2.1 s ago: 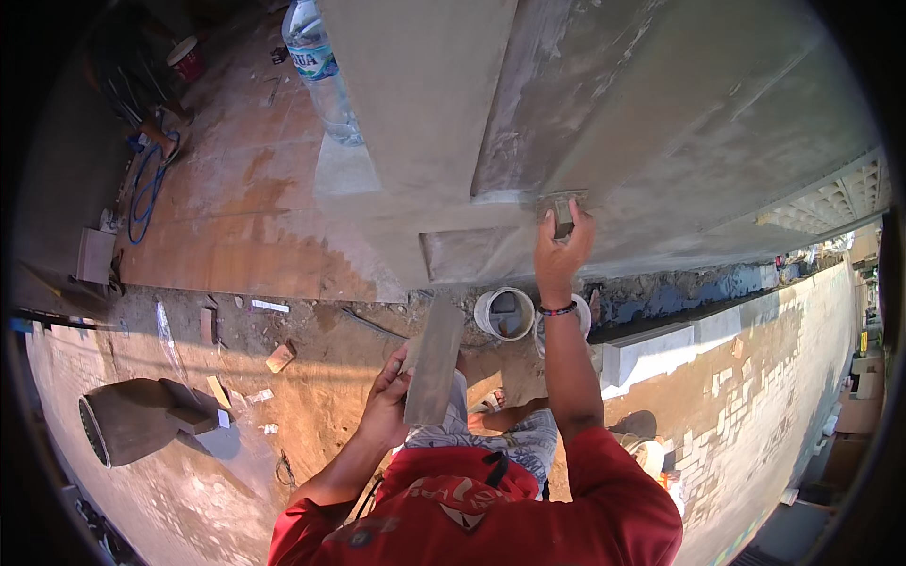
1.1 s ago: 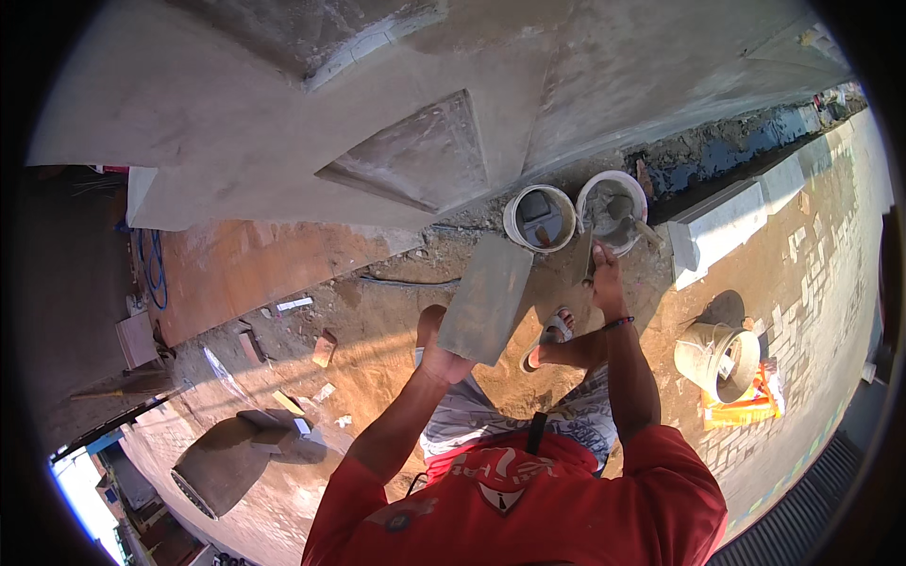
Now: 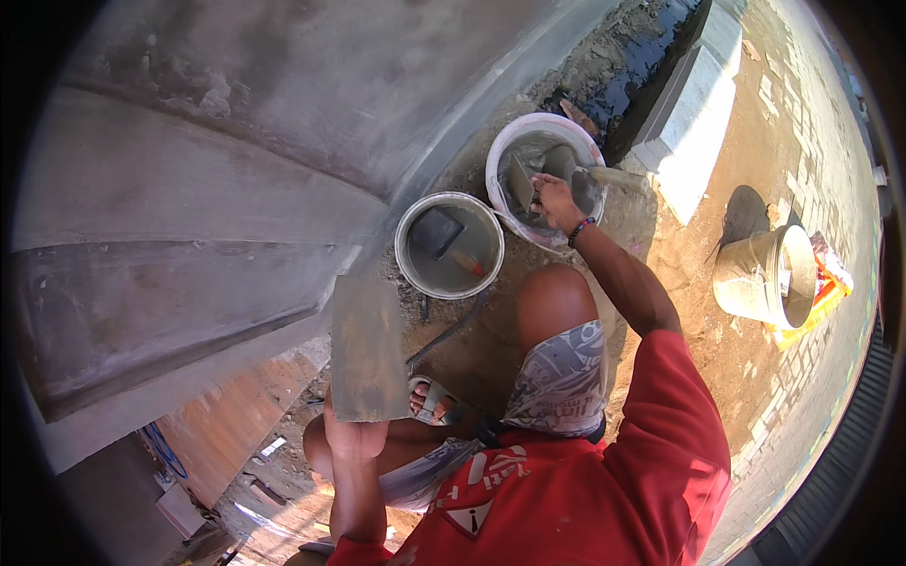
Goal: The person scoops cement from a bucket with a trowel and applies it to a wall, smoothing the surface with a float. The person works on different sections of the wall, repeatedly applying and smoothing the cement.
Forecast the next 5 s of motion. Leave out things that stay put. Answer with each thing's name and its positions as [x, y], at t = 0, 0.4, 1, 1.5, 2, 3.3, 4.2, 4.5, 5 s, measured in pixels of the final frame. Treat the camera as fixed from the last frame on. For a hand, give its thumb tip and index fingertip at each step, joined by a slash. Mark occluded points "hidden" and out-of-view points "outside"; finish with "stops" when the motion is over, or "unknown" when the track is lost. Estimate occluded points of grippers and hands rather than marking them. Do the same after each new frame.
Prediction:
small rectangular float with block handle: [522, 184] [520, 175] [512, 178] [530, 188] [182, 23] hidden hidden hidden hidden
long rectangular plastering float: [368, 347] [364, 352] [375, 339] [394, 321] [405, 292] [408, 324] [393, 340] [387, 329] [378, 325]
left hand: [338, 378]/[355, 358] [329, 390]/[345, 362] [350, 376]/[352, 341] [367, 359]/[372, 319] [377, 307]/[380, 283] [379, 341]/[387, 305] [364, 360]/[366, 321] [360, 349]/[362, 309] [351, 350]/[354, 315]
right hand: [532, 179]/[528, 176] [530, 173]/[527, 167] [521, 178]/[520, 168] [542, 180]/[530, 174] [196, 58]/outside unknown

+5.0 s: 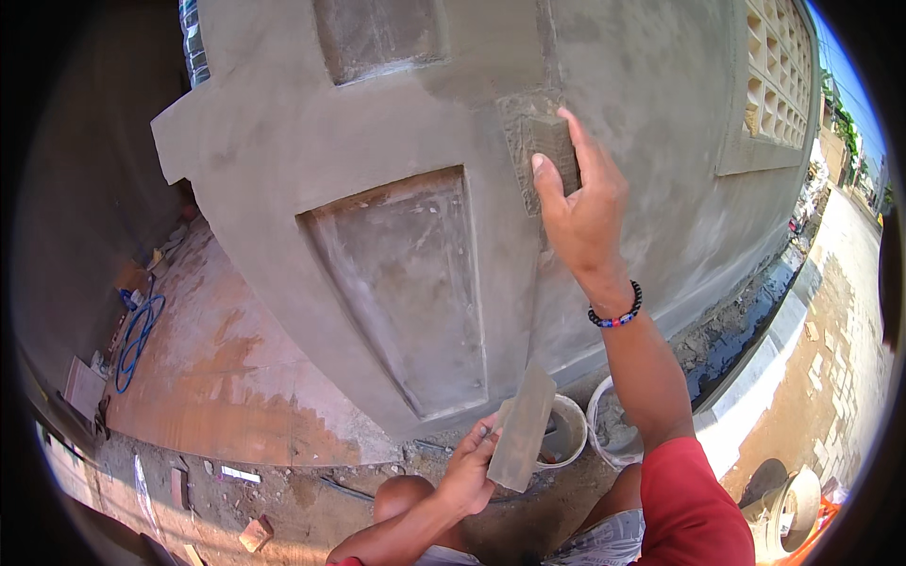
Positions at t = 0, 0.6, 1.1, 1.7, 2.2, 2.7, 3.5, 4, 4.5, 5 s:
small rectangular float with block handle: [539, 151] [632, 306] [592, 427] [547, 441] [561, 390] [580, 294] [538, 32] [543, 70] [520, 113] [503, 177]
long rectangular plastering float: [522, 426] [495, 419] [502, 418] [522, 419] [523, 420] [505, 415] [522, 419] [528, 416] [516, 415] [510, 412]
left hand: [497, 430]/[505, 415] [457, 429]/[477, 417] [476, 428]/[482, 414] [502, 420]/[505, 410] [503, 424]/[508, 410] [483, 419]/[486, 404] [500, 427]/[505, 407] [505, 422]/[511, 404] [494, 427]/[498, 405] [489, 420]/[491, 403]
right hand: [546, 158]/[563, 111] [640, 306]/[648, 279] [604, 424]/[598, 414] [553, 432]/[556, 434] [552, 432]/[554, 431] [580, 304]/[589, 258] [546, 42]/[564, 4] [550, 87]/[567, 38] [530, 133]/[545, 91] [513, 200]/[521, 155]

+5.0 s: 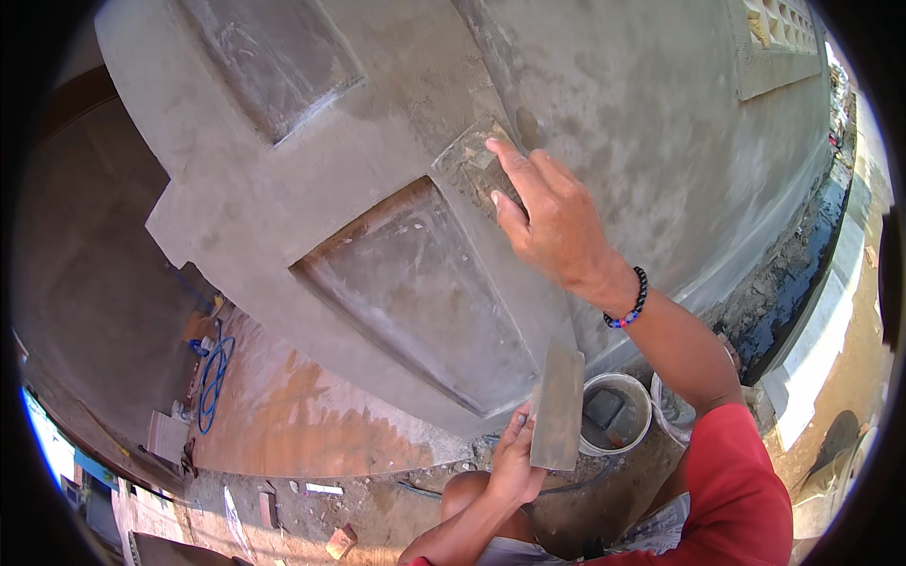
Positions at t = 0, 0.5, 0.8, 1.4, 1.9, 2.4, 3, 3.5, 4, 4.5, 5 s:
small rectangular float with block handle: [483, 173] [511, 168] [499, 131] [501, 149] [492, 57] [456, 132] [438, 127] [457, 66] [466, 89] [458, 163] [500, 20]
long rectangular plastering float: [558, 408] [565, 406] [571, 401] [570, 414] [580, 415] [588, 416] [591, 425] [594, 431] [592, 433] [597, 430] [584, 426]
left hand: [535, 419]/[539, 399] [545, 413]/[550, 396] [550, 410]/[556, 392] [548, 423]/[557, 402] [558, 421]/[567, 403] [565, 426]/[572, 407] [568, 435]/[574, 416] [571, 441]/[576, 419] [571, 444]/[577, 420] [577, 441]/[582, 419] [561, 435]/[566, 414]
right hand: [501, 195]/[494, 144] [529, 189]/[523, 138] [520, 154]/[518, 100] [526, 174]/[511, 115] [504, 72]/[491, 17] [490, 147]/[457, 100] [473, 143]/[438, 94] [477, 87]/[466, 33] [483, 115]/[472, 63] [491, 192]/[466, 146] [512, 8]/outside

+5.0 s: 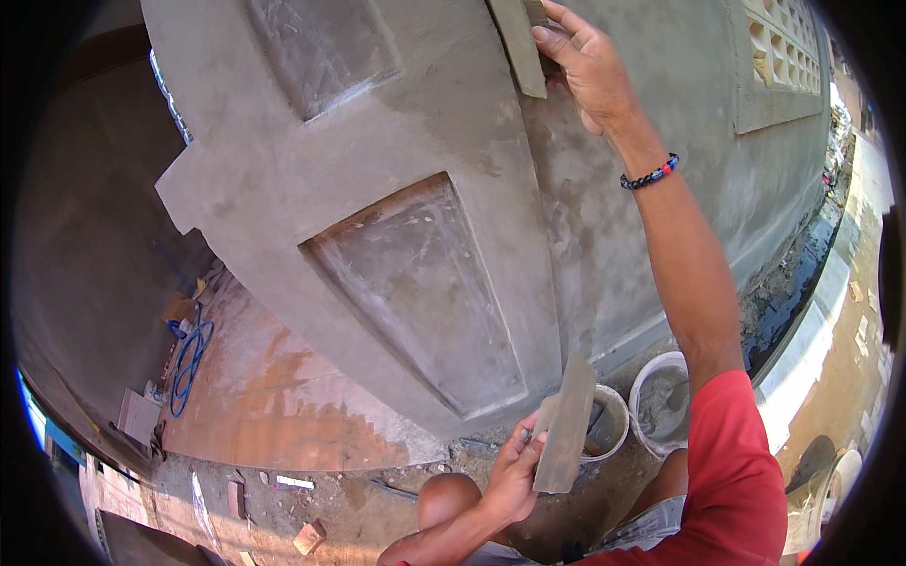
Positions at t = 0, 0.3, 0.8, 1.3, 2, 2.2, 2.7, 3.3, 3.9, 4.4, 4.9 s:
small rectangular float with block handle: [522, 40] [549, 138] [467, 119] [491, 158] [540, 159] [568, 69] [588, 153] [532, 35] [464, 52] [503, 36] [502, 78]
long rectangular plastering float: [565, 426] [565, 427] [555, 425] [553, 424] [544, 420] [549, 418] [557, 422] [560, 417] [575, 424] [569, 430] [567, 433]
left hand: [543, 434]/[547, 414] [543, 434]/[550, 412] [534, 435]/[539, 412] [532, 434]/[535, 412] [524, 429]/[527, 411] [529, 428]/[532, 409] [537, 428]/[539, 409] [540, 427]/[543, 407] [553, 429]/[559, 408] [548, 435]/[554, 413] [545, 443]/[549, 416]
right hand: [536, 31]/[530, 4] [560, 139]/[554, 106] [492, 140]/[488, 100] [520, 176]/[508, 137] [559, 146]/[548, 121] [588, 61]/[572, 42] [592, 146]/[593, 119] [538, 43]/[542, 5] [481, 53]/[467, 9] [509, 41]/[493, 0] [505, 73]/[499, 32]

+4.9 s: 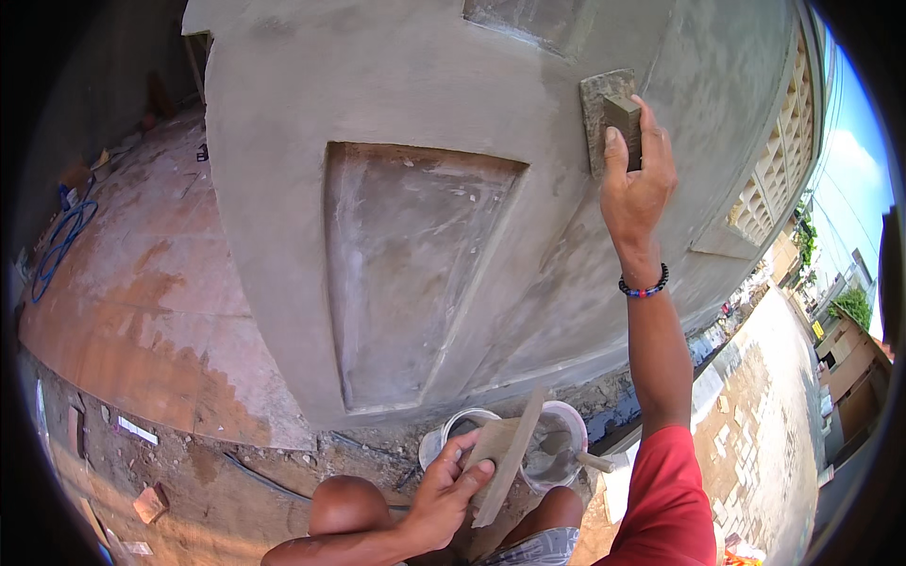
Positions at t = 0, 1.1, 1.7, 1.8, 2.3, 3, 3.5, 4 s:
small rectangular float with block handle: [612, 123] [575, 170] [597, 127] [539, 192] [544, 245] [570, 258] [587, 203] [558, 156]
long rectangular plastering float: [508, 457] [505, 464] [499, 453] [499, 451] [492, 455] [488, 455] [484, 447] [491, 447]
left hand: [489, 464]/[486, 436] [487, 469]/[484, 443] [481, 460]/[476, 435] [482, 459]/[477, 436] [473, 461]/[472, 439] [472, 462]/[469, 438] stops
right hand: [619, 122]/[640, 93] [578, 190]/[597, 157] [597, 146]/[629, 112] [538, 220]/[565, 185] [537, 266]/[565, 241] [569, 269]/[593, 241] [600, 205]/[591, 181] [563, 184]/[581, 150]

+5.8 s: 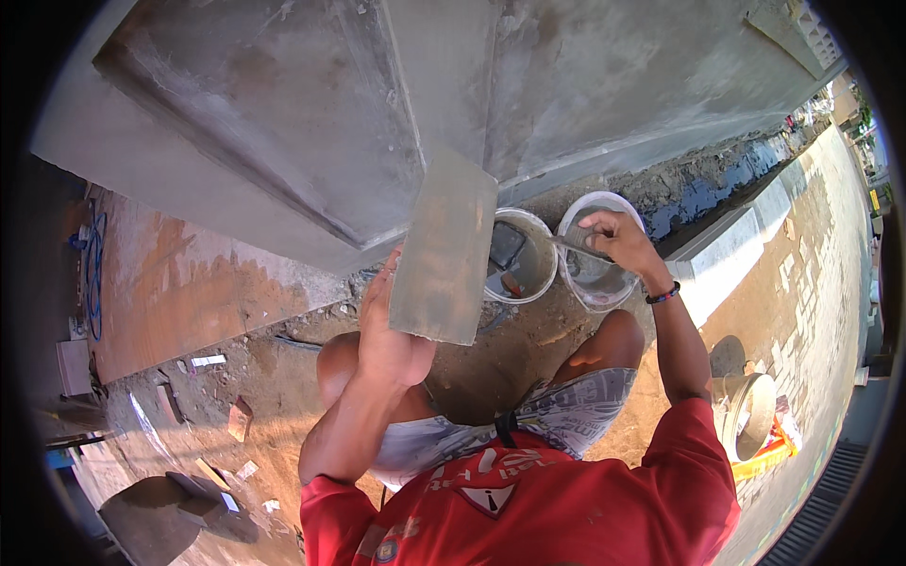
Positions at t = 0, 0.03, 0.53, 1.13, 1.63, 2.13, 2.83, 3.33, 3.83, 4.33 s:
small rectangular float with block handle: [583, 246] [568, 248] [584, 226] [609, 190] hidden hidden hidden hidden hidden hidden
long rectangular plastering float: [444, 249] [445, 247] [464, 244] [473, 255] [533, 252] [510, 239] [494, 239] [502, 239] [493, 229] [500, 234]
left hand: [404, 266]/[425, 243] [404, 265]/[427, 243] [428, 260]/[443, 235] [446, 259]/[455, 237] [510, 252]/[518, 232] [493, 234]/[501, 215] [477, 232]/[488, 215] [476, 223]/[485, 207] stops
right hand: [587, 244]/[582, 231] [574, 249]/[568, 234] [483, 261]/[479, 253] [614, 201]/[600, 175] unknown

